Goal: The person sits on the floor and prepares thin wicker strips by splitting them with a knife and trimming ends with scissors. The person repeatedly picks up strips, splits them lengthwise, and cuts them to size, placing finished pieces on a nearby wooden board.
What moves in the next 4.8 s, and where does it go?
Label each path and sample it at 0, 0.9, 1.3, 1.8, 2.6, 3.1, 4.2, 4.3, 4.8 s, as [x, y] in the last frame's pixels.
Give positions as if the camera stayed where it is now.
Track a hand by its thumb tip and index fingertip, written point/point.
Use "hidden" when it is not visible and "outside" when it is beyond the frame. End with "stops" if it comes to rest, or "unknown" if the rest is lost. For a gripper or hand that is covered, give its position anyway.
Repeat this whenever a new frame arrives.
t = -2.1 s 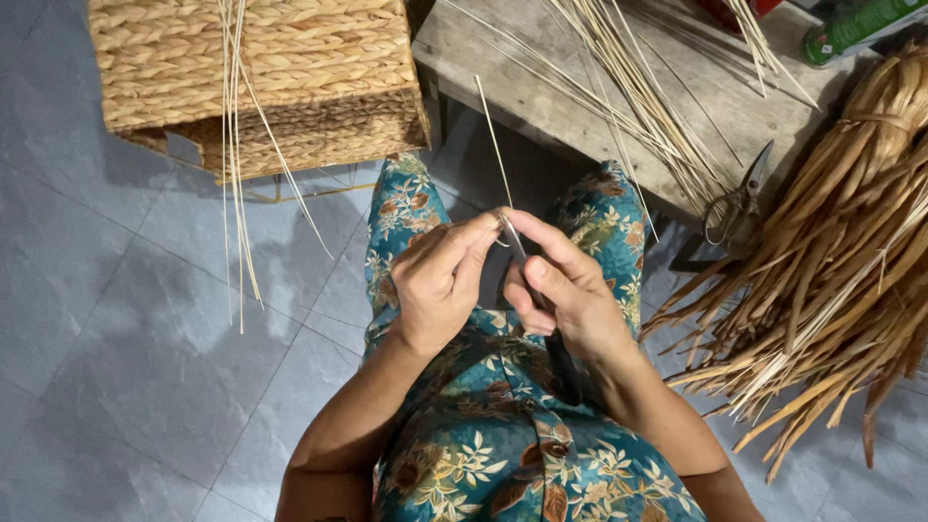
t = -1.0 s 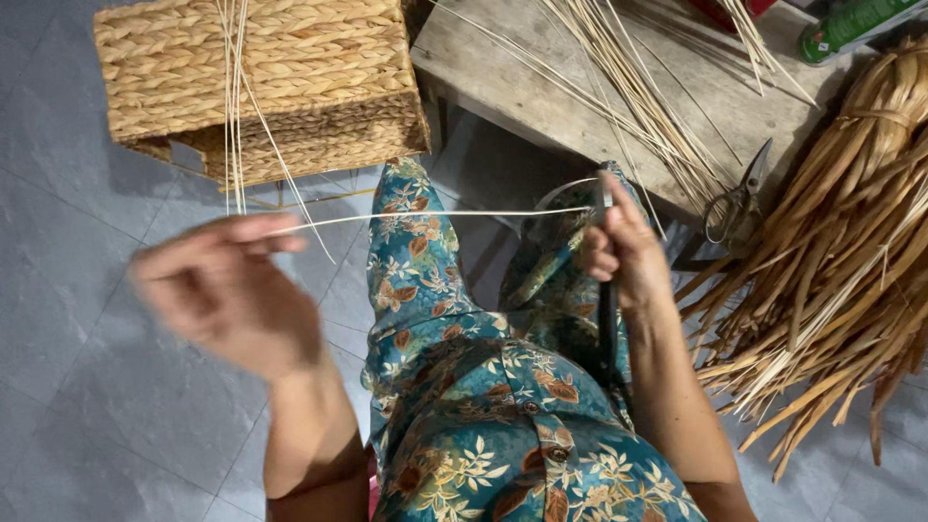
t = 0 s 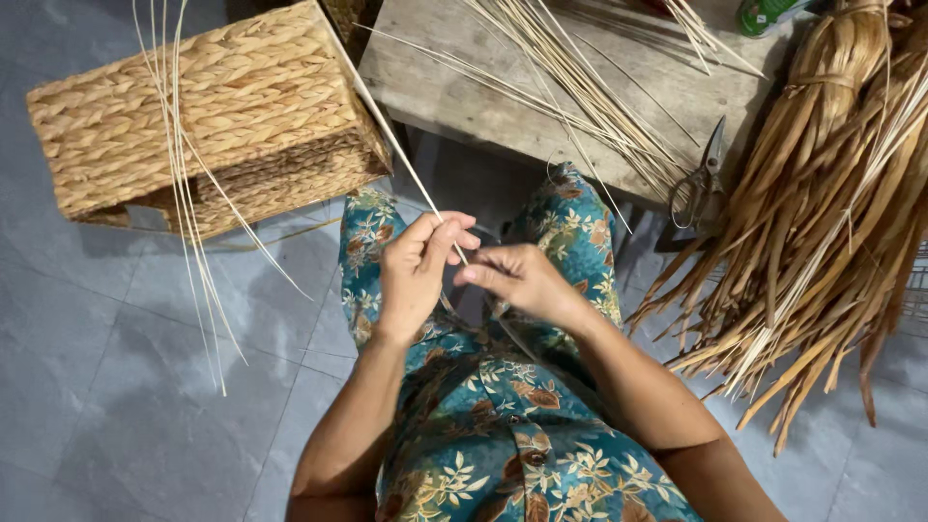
black-handled knife: [508, 328] [651, 92] [648, 97] [596, 85] [603, 80] [613, 96] [585, 109] [584, 113] [576, 138]
thin pale wicker strip: [394, 145] [493, 139] [478, 88] [476, 63] [492, 65] [492, 65] hidden hidden hidden
small bunch of split wicker strips: [500, 84] [500, 84] [500, 84] [500, 84] [468, 65] [460, 94] [477, 92] [474, 92] [483, 75]
large bundle of pale wicker strips: [587, 90] [596, 36] [603, 14] outside outside stops
left hand: [456, 223]/[468, 212] [496, 136]/[502, 136] [480, 84]/[479, 81] [492, 98]/[480, 87] [543, 80]/[542, 68] [499, 72]/[511, 76] [480, 46]/[485, 46] [475, 45]/[481, 46] [494, 46]/[496, 44]
right hand: [472, 273]/[468, 271] [623, 95]/[650, 110] [630, 101]/[645, 106] [588, 92]/[601, 83] [582, 86]/[584, 81] [600, 109]/[613, 99] [573, 116]/[578, 120] [570, 104]/[576, 107] [541, 144]/[543, 148]

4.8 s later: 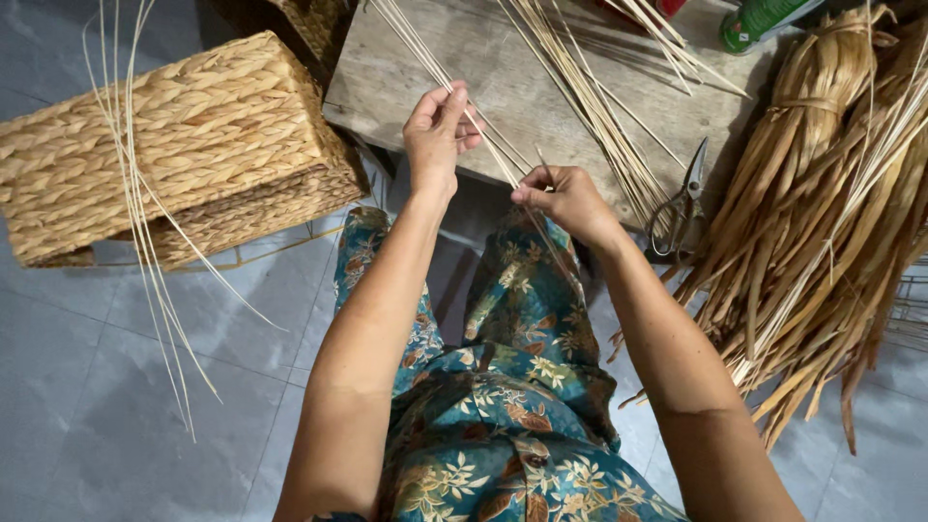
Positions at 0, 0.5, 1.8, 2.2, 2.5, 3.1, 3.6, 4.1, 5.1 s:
black-handled knife: [552, 183] [579, 199] [541, 161] [574, 174] [599, 183] [648, 202] [617, 201] [630, 208] [606, 225]
small bunch of split wicker strips: [457, 101] [470, 115] [469, 104] [474, 111] stops
large bundle of pale wicker strips: [587, 101] [587, 101] [587, 101] [581, 84] [587, 77] [603, 63] stops
short pale wicker strip: hidden hidden hidden hidden hidden [590, 154] [578, 162] [540, 158] [532, 145]
left hand: [459, 92]/[463, 86] [466, 114]/[463, 99] [500, 141]/[497, 102] [509, 160]/[508, 131] [511, 159]/[505, 123] [524, 165]/[522, 142] [576, 192]/[576, 195] [542, 195]/[551, 191] [543, 175]/[545, 162]
right hand: [515, 192]/[519, 194] [541, 176]/[537, 184] [526, 162]/[536, 159] [601, 132]/[617, 133] [601, 134]/[617, 142] [606, 137]/[604, 138] [586, 150]/[584, 150] [602, 158]/[601, 158] [581, 181]/[573, 166]

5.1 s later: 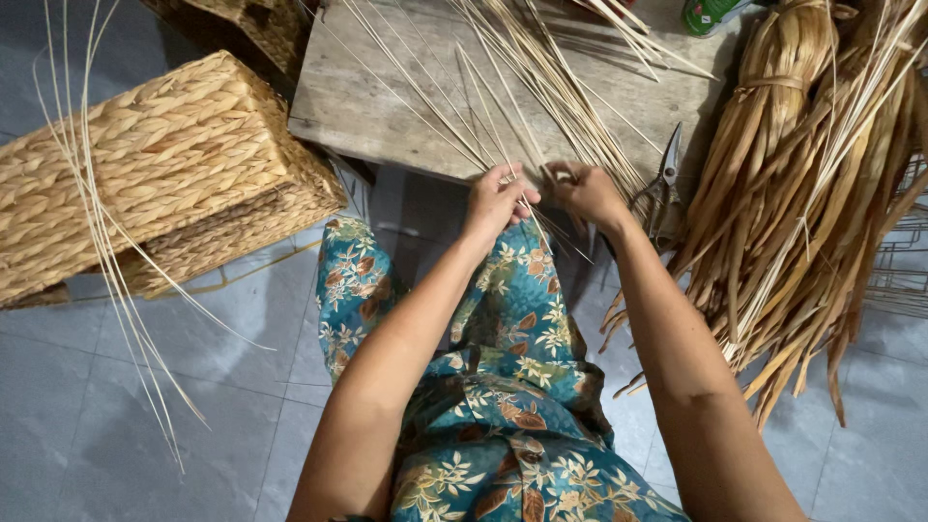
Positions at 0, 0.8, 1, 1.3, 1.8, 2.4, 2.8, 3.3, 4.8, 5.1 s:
black-handled knife: [586, 228] [597, 244] [606, 241] [607, 242] hidden hidden hidden [627, 188] [495, 330] [483, 350]
short pale wicker strip: [505, 152] [512, 123] [517, 124] [522, 125] [501, 120] [481, 119] stops
thin pale wicker strip: hidden hidden hidden hidden hidden hidden hidden [575, 122] [321, 365] [266, 361]
left hand: [519, 182]/[520, 168] [527, 157]/[524, 150] [505, 177]/[517, 152] [494, 186]/[504, 167] [489, 185]/[498, 166] [477, 191]/[494, 168] [479, 188]/[493, 167] [487, 185]/[498, 169] [263, 280]/[240, 249] [237, 304]/[198, 291]
right hand: [557, 185]/[548, 169] [546, 188]/[543, 193] [558, 183]/[554, 183] [555, 180]/[553, 177] [544, 171]/[547, 167] [569, 137]/[583, 141] [556, 140]/[571, 142] [582, 127]/[582, 131] [480, 274]/[455, 280] [493, 301]/[446, 293]

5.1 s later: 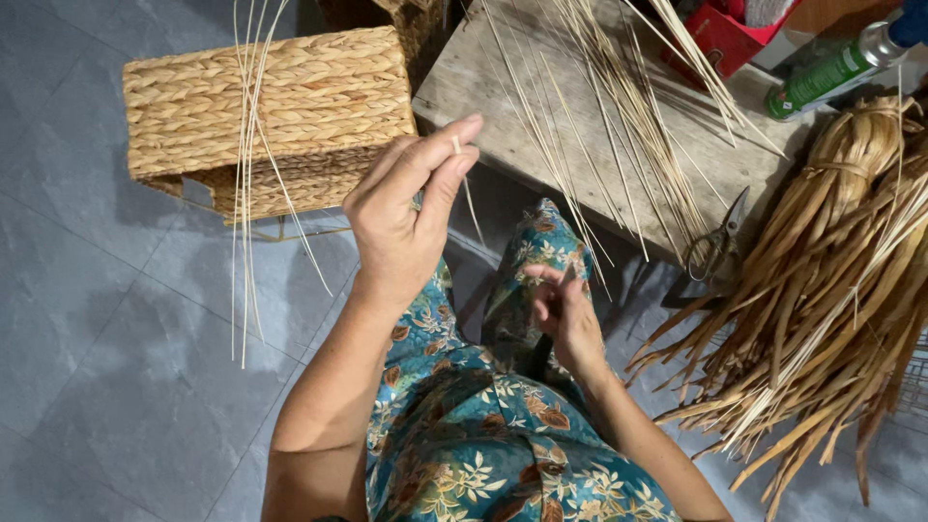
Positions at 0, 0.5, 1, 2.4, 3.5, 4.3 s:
black-handled knife: [554, 319] [587, 324] [572, 321] stops
thin pale wicker strip: [470, 200] [536, 216] [546, 230] stops
left hand: [466, 150]/[465, 120] [533, 220]/[548, 190] [531, 237]/[548, 207] [524, 240]/[543, 214] [530, 243]/[540, 216] [532, 244]/[543, 212]
right hand: [580, 272]/[529, 265] [609, 280]/[579, 232] [577, 276]/[561, 227] [571, 272]/[557, 233] [579, 262]/[559, 221] [574, 267]/[557, 223]

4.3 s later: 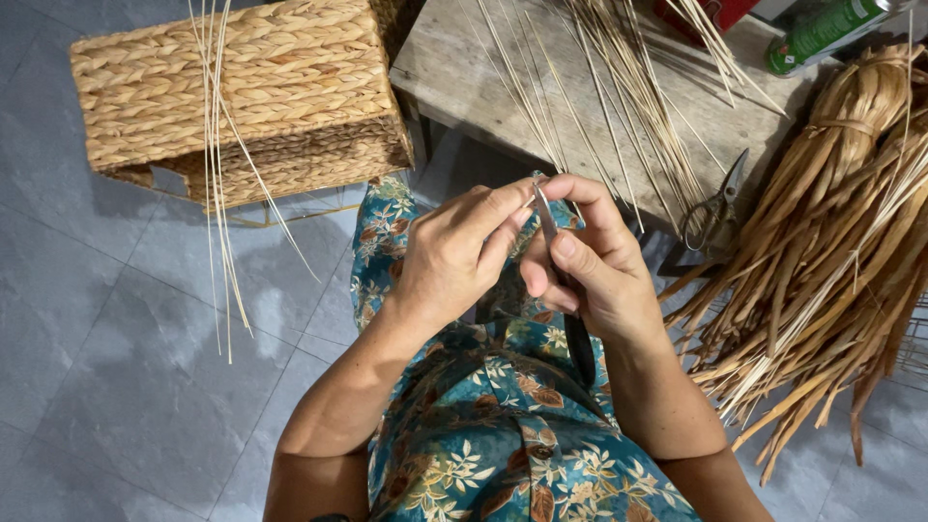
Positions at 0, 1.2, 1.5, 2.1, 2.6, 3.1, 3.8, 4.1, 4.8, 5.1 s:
black-handled knife: [567, 287] [555, 286] [552, 306] [542, 294] [543, 300] [529, 305] [586, 301] [553, 278] [562, 272] [560, 235]
thin pale wicker strip: [529, 202] [526, 194] [518, 206] [461, 161] [382, 114] [508, 171] [306, 118] [300, 131] [446, 260] [353, 135]
left hand: [522, 214]/[531, 178] [510, 204]/[513, 172] [518, 184]/[514, 174] [412, 72]/[415, 89] [325, 11]/[343, 24] [504, 207]/[516, 193] [343, 122]/[343, 119] [376, 145]/[376, 143] [477, 242]/[488, 246] [458, 190]/[469, 192]
right hand: [565, 237]/[547, 192] [542, 219]/[528, 184] [516, 224]/[508, 200] [491, 249]/[486, 237] [511, 255]/[486, 257] [500, 264]/[473, 273] [585, 253]/[558, 224] [548, 233]/[541, 191] [566, 194]/[567, 174] [541, 222]/[529, 216]

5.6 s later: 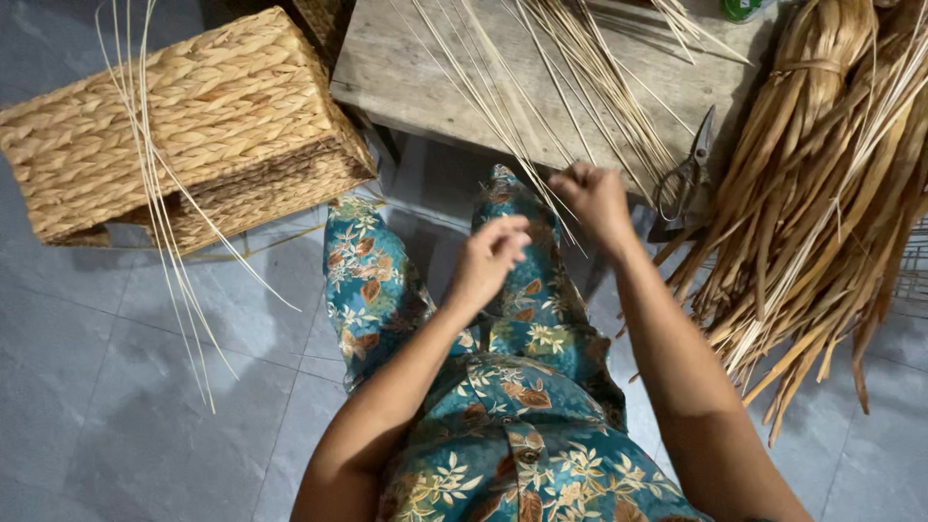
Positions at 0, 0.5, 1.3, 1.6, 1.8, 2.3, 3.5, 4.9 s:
black-handled knife: hidden hidden hidden hidden hidden hidden [598, 268] [539, 356]
thin pale wicker strip: [558, 94] [558, 94] [558, 94] [558, 94] [558, 94] [552, 77] [497, 213] [301, 457]
left hand: [520, 242]/[525, 228] [529, 251]/[534, 245] [529, 250]/[534, 244] [527, 250]/[532, 243] [528, 251]/[533, 243] [527, 251]/[533, 243] [568, 331]/[596, 322] [488, 272]/[486, 248]
right hand: [557, 183]/[563, 190] [575, 142]/[594, 145] [592, 141]/[602, 147] [589, 135]/[603, 140] [582, 131]/[598, 135] [585, 126]/[599, 130] [557, 249]/[549, 244] [542, 299]/[505, 242]

